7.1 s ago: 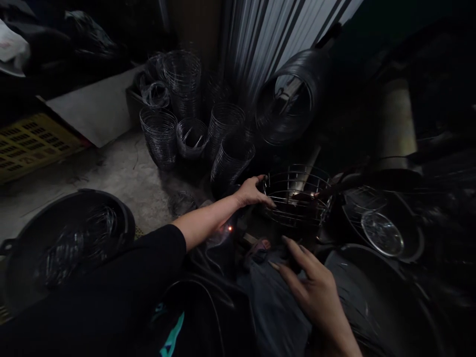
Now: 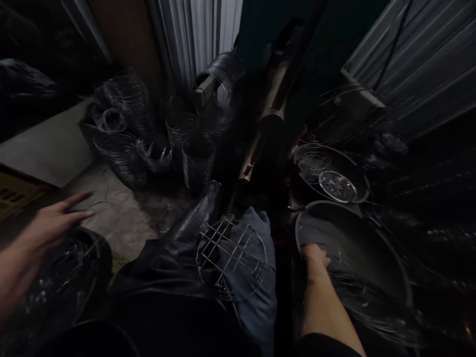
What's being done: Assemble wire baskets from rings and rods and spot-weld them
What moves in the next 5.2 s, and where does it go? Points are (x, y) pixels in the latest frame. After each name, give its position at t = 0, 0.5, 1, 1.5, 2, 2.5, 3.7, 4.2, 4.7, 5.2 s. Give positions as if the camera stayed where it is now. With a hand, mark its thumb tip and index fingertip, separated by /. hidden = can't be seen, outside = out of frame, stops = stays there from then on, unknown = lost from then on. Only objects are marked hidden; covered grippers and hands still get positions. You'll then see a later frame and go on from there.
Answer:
round wire basket: (231, 258) (242, 255) (233, 251) (236, 250) (235, 249) (234, 249) (225, 250) (226, 253) (239, 247) (238, 247)
thin wire ring: hidden hidden hidden (217, 265) (217, 264) (216, 263) (188, 280) (199, 273) (221, 259) (224, 257)

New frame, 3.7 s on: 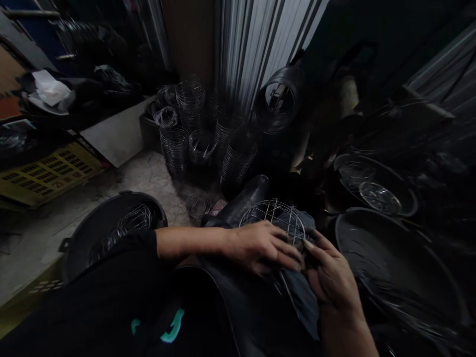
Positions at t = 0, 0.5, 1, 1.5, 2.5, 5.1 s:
thin wire ring: (273, 226) (270, 230) (282, 227) (281, 228) (280, 229) (283, 225)
left hand: (273, 274)/(305, 282) (254, 202)/(262, 194) (262, 203)/(269, 182) (264, 205)/(275, 189) (264, 208)/(270, 197) (264, 200)/(266, 190)
right hand: (302, 239)/(303, 227) (299, 235)/(300, 224) (313, 229)/(314, 218) (310, 237)/(308, 229) (304, 238)/(307, 228) unknown

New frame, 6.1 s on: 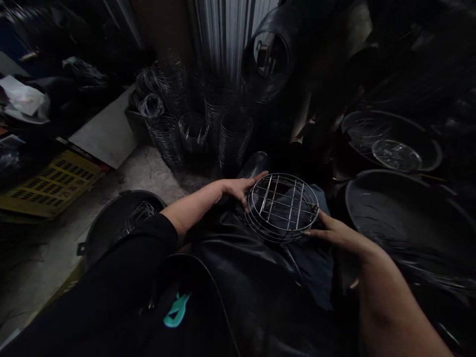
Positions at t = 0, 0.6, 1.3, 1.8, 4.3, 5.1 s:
round wire basket: (282, 207) (268, 202) (289, 194) (285, 196) (294, 167) (296, 153)
bunch of short metal rods: hidden hidden (369, 318) hidden hidden (293, 161)
left hand: (245, 203)/(266, 172) (261, 187)/(267, 174) (281, 195)/(280, 165) (277, 196)/(272, 167) (284, 178)/(282, 141) (291, 167)/(285, 134)
right hand: (304, 229)/(302, 206) (296, 230)/(304, 195) (370, 306)/(372, 312) unknown

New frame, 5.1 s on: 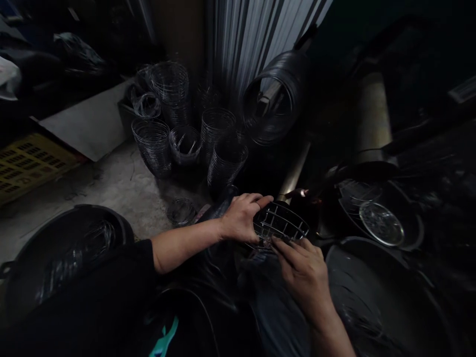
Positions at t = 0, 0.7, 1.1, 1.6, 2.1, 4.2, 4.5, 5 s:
round wire basket: (280, 229) (291, 208) (291, 203) (290, 193) (272, 226) (290, 195) (282, 208) (276, 235)
left hand: (271, 244)/(274, 198) (284, 218)/(287, 179) (286, 207)/(289, 169) (277, 208)/(268, 161) (257, 241)/(261, 192) (277, 211)/(266, 163) (263, 215)/(258, 181) (262, 246)/(267, 200)
right hand: (280, 247)/(273, 240) (296, 219)/(289, 214) (304, 208)/(300, 200) (299, 237)/(301, 222) (270, 248)/(261, 241) (293, 237)/(300, 217) (273, 261)/(269, 242) (237, 267)/(222, 260)

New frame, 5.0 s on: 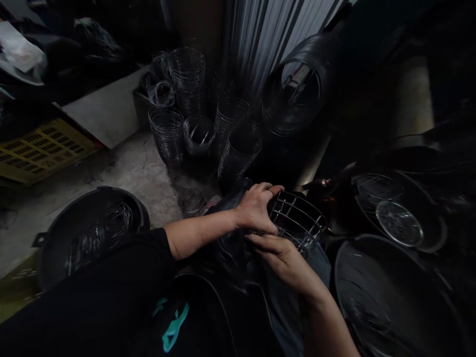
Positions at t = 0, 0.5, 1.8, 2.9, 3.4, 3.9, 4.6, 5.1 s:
round wire basket: (293, 222) (285, 224) (280, 247) (283, 237) (290, 240) (297, 220) (305, 198) (307, 192)
bunch of short metal rods: hidden hidden (312, 332) (315, 325) (305, 285) (299, 235) hidden hidden
left hand: (278, 232)/(285, 189) (273, 235)/(278, 190) (260, 259)/(290, 215) (269, 247)/(284, 203) (276, 247)/(290, 202) (283, 231)/(289, 186) (294, 208)/(295, 168) (299, 198)/(296, 160)
right hand: (256, 247)/(240, 240) (282, 264)/(275, 247) (319, 334)/(308, 316) (318, 325)/(310, 312) (312, 297)/(297, 282) (305, 238)/(296, 229) (319, 209)/(310, 203) (337, 198)/(337, 188)

